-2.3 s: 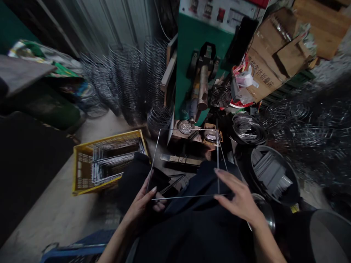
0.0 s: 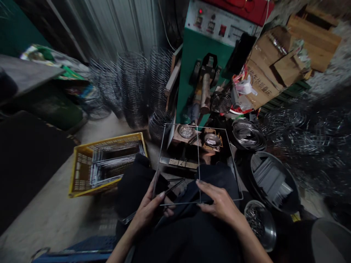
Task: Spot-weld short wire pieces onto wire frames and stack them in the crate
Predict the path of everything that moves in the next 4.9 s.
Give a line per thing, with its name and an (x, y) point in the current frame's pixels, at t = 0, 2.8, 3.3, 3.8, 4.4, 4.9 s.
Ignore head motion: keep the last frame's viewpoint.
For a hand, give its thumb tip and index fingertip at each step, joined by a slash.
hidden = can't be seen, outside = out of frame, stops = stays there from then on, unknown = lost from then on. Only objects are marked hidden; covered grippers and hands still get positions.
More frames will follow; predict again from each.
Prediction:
rectangular wire frame: (198, 164) hidden hidden hidden (192, 150) (192, 148)
short metal pin: hidden hidden hidden hidden (248, 193) (204, 154)
right hand: (201, 205)/(195, 182) (262, 192)/(256, 187) (251, 211)/(252, 211) (264, 208)/(261, 207) (247, 191)/(247, 196) (205, 152)/(204, 157)

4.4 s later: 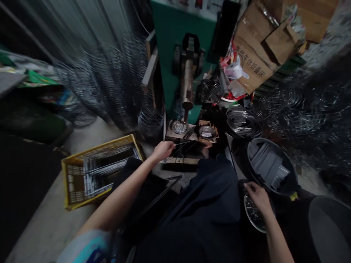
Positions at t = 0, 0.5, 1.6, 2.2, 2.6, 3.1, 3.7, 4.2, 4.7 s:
rectangular wire frame: (184, 148) (182, 147) (180, 132) (180, 129) (180, 128) (183, 124) (186, 129) (93, 161) (90, 174)
short metal pin: (245, 185) (196, 152) (184, 133) (185, 128) (184, 127) (188, 124) hidden hidden hidden
left hand: (175, 147)/(174, 152) (169, 153)/(170, 158) (165, 151)/(169, 153) (167, 144)/(171, 147) (167, 141)/(171, 144) (171, 136)/(174, 142) (170, 136)/(171, 142) (65, 167)/(75, 167) (89, 192)/(87, 193)
right hand: (244, 184)/(245, 188) (196, 150)/(197, 155) (184, 133)/(185, 137) (184, 128)/(187, 132) (184, 127)/(185, 129) (188, 122)/(190, 127) (188, 145)/(190, 149) (181, 178)/(184, 179) (181, 176)/(183, 178)

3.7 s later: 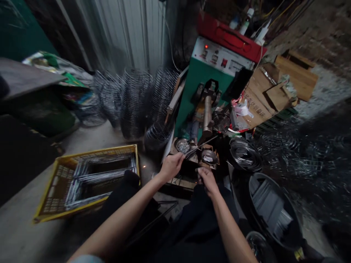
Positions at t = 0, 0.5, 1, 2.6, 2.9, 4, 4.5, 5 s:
rectangular wire frame: (199, 152) (104, 167) (89, 180) (103, 177) (105, 176) (104, 180) stops
straight wire crossbar: hidden (102, 167) hidden (102, 177) (105, 176) hidden hidden hidden
left hand: (184, 156)/(183, 162) (80, 168)/(86, 171) (81, 201)/(77, 202) (72, 188)/(71, 189) (83, 193)/(80, 193) (170, 183)/(173, 187) unknown
right hand: (199, 168)/(199, 172) (184, 203)/(185, 205) (183, 201)/(183, 204) (180, 211)/(181, 212) (181, 210)/(181, 211) (257, 200)/(260, 204) (256, 196)/(258, 198) unknown

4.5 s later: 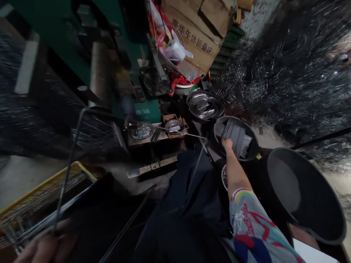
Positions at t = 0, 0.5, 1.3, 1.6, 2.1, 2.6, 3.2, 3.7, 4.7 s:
rectangular wire frame: (109, 217) (106, 218) (132, 197) (144, 188) (138, 187) (139, 182) (140, 177) (115, 133) (100, 107)
straight wire crossbar: hidden hidden (155, 178) (116, 207) (139, 185) (142, 180) (140, 176) (115, 133) (100, 107)

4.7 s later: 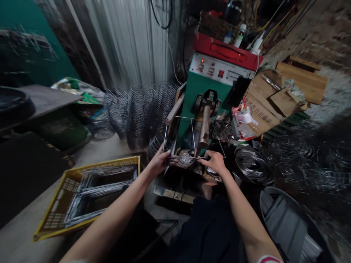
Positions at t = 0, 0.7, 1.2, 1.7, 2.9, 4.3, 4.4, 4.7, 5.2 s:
rectangular wire frame: (194, 139) (188, 196) (195, 194) (202, 193) (195, 183) (190, 165) stops
straight wire crossbar: (194, 139) (188, 196) hidden hidden hidden hidden hidden hidden hidden
short metal pin: hidden hidden hidden hidden (199, 180) (195, 167) (196, 165) (197, 165) (196, 162)
left hand: (172, 151)/(166, 142) (151, 186)/(152, 175) unknown
right hand: (199, 160)/(206, 160) (233, 219)/(228, 212) (286, 258)/(282, 257) outside (201, 180)/(199, 185) (195, 166)/(196, 170) (196, 165)/(197, 169) (197, 164)/(198, 168) (196, 162)/(197, 165)

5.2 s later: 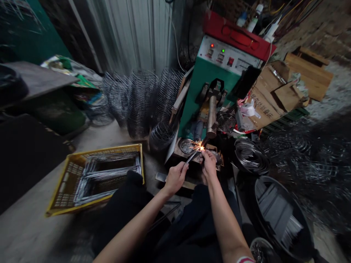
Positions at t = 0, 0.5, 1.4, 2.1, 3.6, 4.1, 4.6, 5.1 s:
rectangular wire frame: (197, 151) (203, 148) (203, 150) (96, 179) hidden hidden hidden hidden
rectangular wire frame: hidden hidden hidden hidden hidden hidden (159, 204) (158, 194)
straight wire crossbar: hidden hidden hidden hidden hidden hidden (224, 206) (233, 195)
left hand: (187, 164)/(187, 171) (190, 160)/(188, 167) (189, 155)/(187, 160) (44, 180)/(60, 181) unknown
right hand: (202, 150)/(202, 153) (207, 149)/(206, 152) (192, 189)/(194, 194) (177, 231)/(176, 232) (268, 202)/(268, 205) (279, 202)/(275, 201) (226, 229)/(223, 205) (236, 259)/(235, 228)

